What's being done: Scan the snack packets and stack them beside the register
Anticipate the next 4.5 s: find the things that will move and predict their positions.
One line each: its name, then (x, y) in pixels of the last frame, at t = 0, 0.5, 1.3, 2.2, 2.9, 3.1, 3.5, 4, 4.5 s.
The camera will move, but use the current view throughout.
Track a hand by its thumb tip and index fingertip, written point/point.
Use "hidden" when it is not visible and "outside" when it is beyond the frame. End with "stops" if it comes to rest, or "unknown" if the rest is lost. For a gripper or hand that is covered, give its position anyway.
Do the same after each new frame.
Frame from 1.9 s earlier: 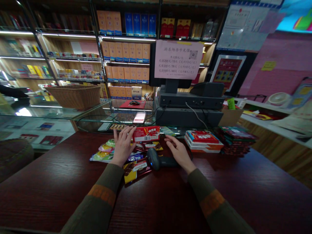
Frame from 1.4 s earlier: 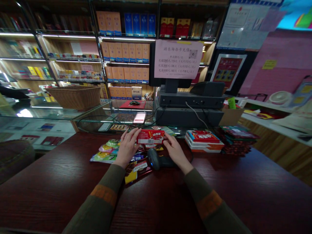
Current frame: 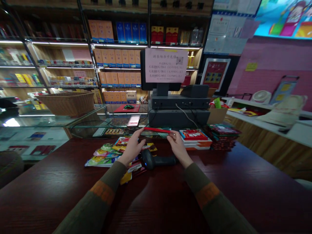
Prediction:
red snack box: (157, 131) (179, 130) (192, 134) stops
left hand: (144, 140)/(146, 128) (166, 139)/(167, 127) (180, 147)/(181, 135) (183, 149)/(185, 137) (174, 146)/(176, 136) (169, 145)/(172, 136) (158, 144)/(162, 137) (136, 143)/(141, 137) (121, 142)/(123, 140)
right hand: (168, 136)/(169, 132) (191, 137)/(191, 132) (203, 143)/(202, 135) (207, 143)/(206, 136) (204, 143)/(202, 133) (198, 142)/(196, 133) (186, 141)/(183, 132) (165, 140)/(161, 134) (145, 139)/(143, 140)

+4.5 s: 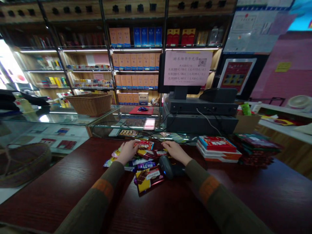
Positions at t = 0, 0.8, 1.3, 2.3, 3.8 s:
red snack box with teal ends: (144, 145) (143, 145) (143, 143) (147, 140) (170, 142)
left hand: (138, 145)/(139, 143) (133, 144)/(137, 141) (133, 139)/(133, 138) (138, 142)/(139, 136) (157, 145)/(157, 139)
right hand: (163, 144)/(160, 145) (150, 143)/(149, 145) (151, 142)/(147, 144) (158, 139)/(157, 139) unknown

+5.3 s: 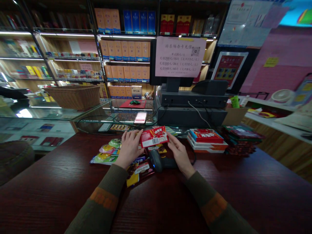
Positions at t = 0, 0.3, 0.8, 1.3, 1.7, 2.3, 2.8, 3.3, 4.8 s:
red snack box with teal ends: (154, 136) (151, 135) (147, 134) (147, 135) (146, 133) (146, 132) (145, 132) (146, 133) (157, 134)
black barcode scanner: (160, 161) (160, 161) (161, 162) (160, 159) (163, 155) (163, 155) (161, 160) (161, 163) (162, 162)
left hand: (142, 146)/(144, 130) (140, 144)/(141, 129) (136, 143)/(136, 129) (135, 144)/(137, 129) (134, 142)/(136, 127) (133, 141)/(135, 126) (133, 141)/(134, 127) (134, 141)/(135, 127) (146, 139)/(142, 135)
right hand: (167, 143)/(166, 132) (166, 146)/(164, 135) (169, 172)/(166, 151) (171, 167)/(164, 153) (171, 163)/(165, 151) (171, 165)/(165, 152) (171, 169)/(164, 151) (169, 173)/(164, 152) (172, 144)/(172, 132)

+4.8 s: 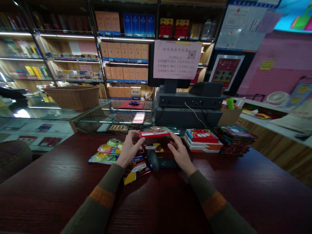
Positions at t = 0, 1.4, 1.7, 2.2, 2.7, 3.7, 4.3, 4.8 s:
red snack box with teal ends: (155, 133) (161, 132) (167, 131) (187, 131) (198, 133) (205, 135) stops
left hand: (143, 139)/(139, 135) (146, 143)/(143, 128) (153, 142)/(149, 125) (173, 142)/(171, 123) (186, 143)/(185, 126) (193, 146)/(195, 129) (193, 147)/(193, 129) (195, 148)/(194, 132)
right hand: (169, 144)/(169, 131) (175, 141)/(178, 128) (181, 138)/(184, 126) (200, 133)/(201, 124) (210, 134)/(209, 125) (218, 141)/(213, 127) stops

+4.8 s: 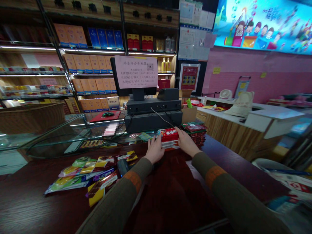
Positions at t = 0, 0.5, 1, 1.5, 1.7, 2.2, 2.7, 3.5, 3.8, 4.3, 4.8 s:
left hand: (162, 149)/(161, 133) (161, 148)/(163, 136) (162, 149)/(162, 136) (158, 150)/(159, 134) (154, 150)/(155, 135) (134, 149)/(140, 140) (116, 154)/(123, 145) (111, 161)/(117, 153) (114, 165)/(118, 153) (114, 163)/(118, 150) (115, 162)/(119, 147)
right hand: (181, 139)/(175, 127) (181, 139)/(175, 127) (181, 139)/(175, 128) (182, 138)/(175, 127) (177, 138)/(170, 128) (158, 142)/(150, 135) (146, 148)/(138, 140) (138, 153)/(134, 149) (137, 154)/(133, 151) (136, 154)/(132, 149) (139, 153)/(135, 147)

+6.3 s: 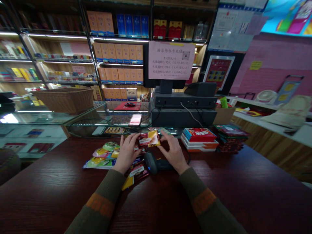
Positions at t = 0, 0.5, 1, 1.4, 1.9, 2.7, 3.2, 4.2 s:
black barcode scanner: (156, 163) (156, 163) (156, 163) (156, 163) (156, 163) (156, 163) (156, 163) (157, 156)
brown and yellow chocolate packet: (150, 139) (151, 141) (154, 140) (152, 137) (153, 138) (151, 140) (145, 138) (140, 138)
left hand: (139, 148)/(140, 135) (139, 149)/(142, 135) (143, 145)/(141, 135) (140, 138)/(140, 141) (145, 144)/(139, 133) (142, 149)/(142, 135) (137, 146)/(136, 134) (133, 146)/(132, 134)
right hand: (159, 145)/(160, 130) (160, 148)/(160, 132) (165, 141)/(167, 129) (162, 139)/(161, 134) (163, 140)/(162, 139) (162, 141)/(161, 140) (162, 146)/(161, 138) (167, 165)/(160, 151)

